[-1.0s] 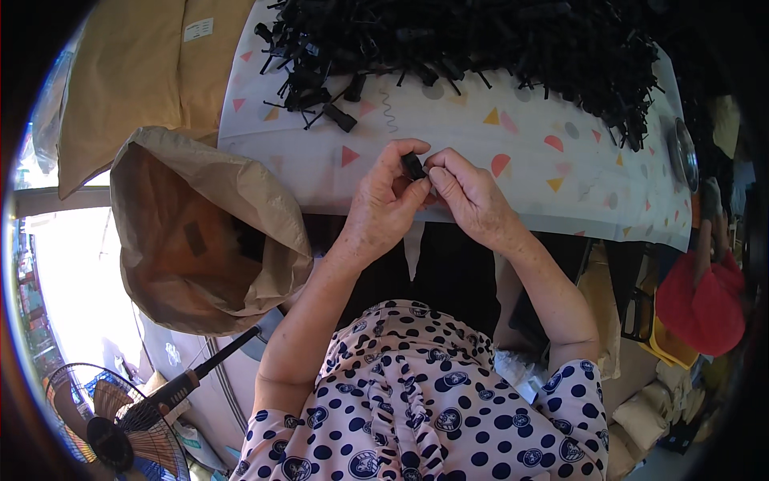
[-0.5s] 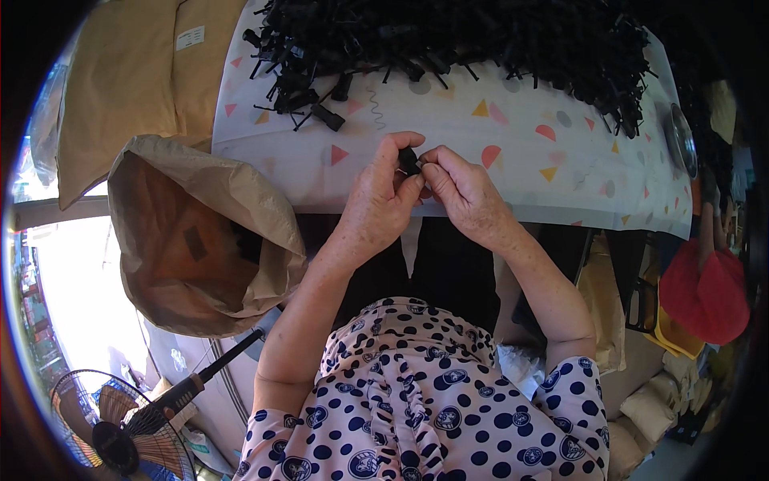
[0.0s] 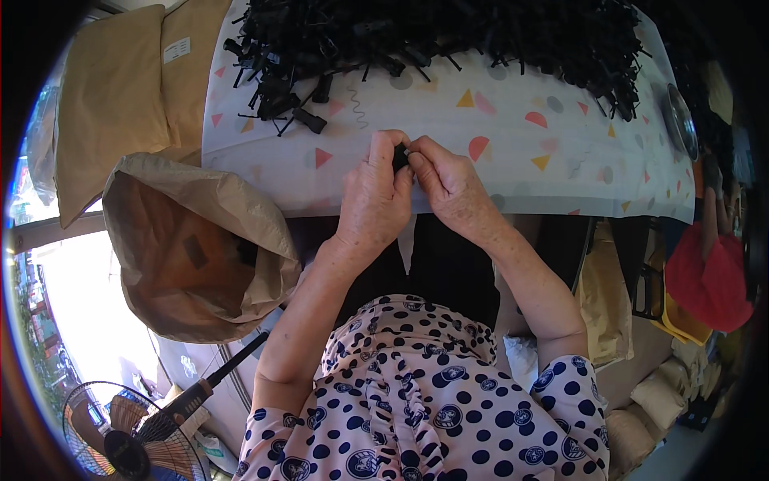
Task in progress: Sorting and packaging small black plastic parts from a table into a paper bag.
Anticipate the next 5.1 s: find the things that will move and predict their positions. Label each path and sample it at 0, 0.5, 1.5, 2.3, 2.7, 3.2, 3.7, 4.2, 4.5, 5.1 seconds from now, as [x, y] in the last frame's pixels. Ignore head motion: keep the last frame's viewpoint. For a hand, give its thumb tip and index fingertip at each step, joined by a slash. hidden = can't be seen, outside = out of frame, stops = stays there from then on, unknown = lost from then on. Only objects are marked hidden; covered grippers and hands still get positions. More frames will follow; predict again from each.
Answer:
small black plastic part: [400, 156] [361, 144] [406, 155] [300, 170] [278, 214] [352, 218] [345, 220] [338, 223] [353, 212] [387, 188]
small black plastic part: [310, 120] [310, 120] [310, 120] [310, 120] [326, 111] [401, 172] [414, 186] [385, 178] [383, 182] [397, 154]
left hand: [401, 166]/[400, 142] [353, 140]/[360, 112] [402, 170]/[406, 134] [305, 178]/[297, 147] [259, 191]/[271, 189] [353, 162]/[385, 165] [404, 186]/[417, 171] [360, 205]/[357, 175] [361, 204]/[363, 175] [415, 170]/[409, 130]
right hand: [410, 159]/[406, 160] [410, 150]/[396, 138] [427, 155]/[404, 146] [302, 168]/[298, 161] [301, 140]/[311, 114] [409, 173]/[393, 153] [425, 191]/[420, 162] [369, 196]/[359, 181] [369, 191]/[358, 176] [438, 158]/[421, 145]

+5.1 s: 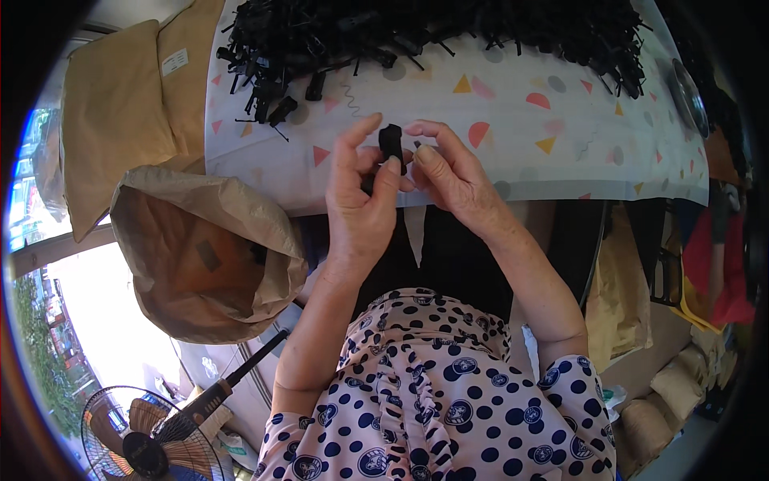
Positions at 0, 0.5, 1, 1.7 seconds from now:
small black plastic part: [368, 184] [391, 224] [351, 219] hidden
small black plastic part: [392, 147] [403, 165] [383, 181] [310, 192]
left hand: [396, 163]/[384, 124] [405, 174]/[407, 138] [374, 206]/[368, 166] [281, 216]/[267, 198]
right hand: [417, 149]/[402, 137] [440, 155]/[432, 158] [375, 188]/[381, 198] [272, 210]/[273, 210]

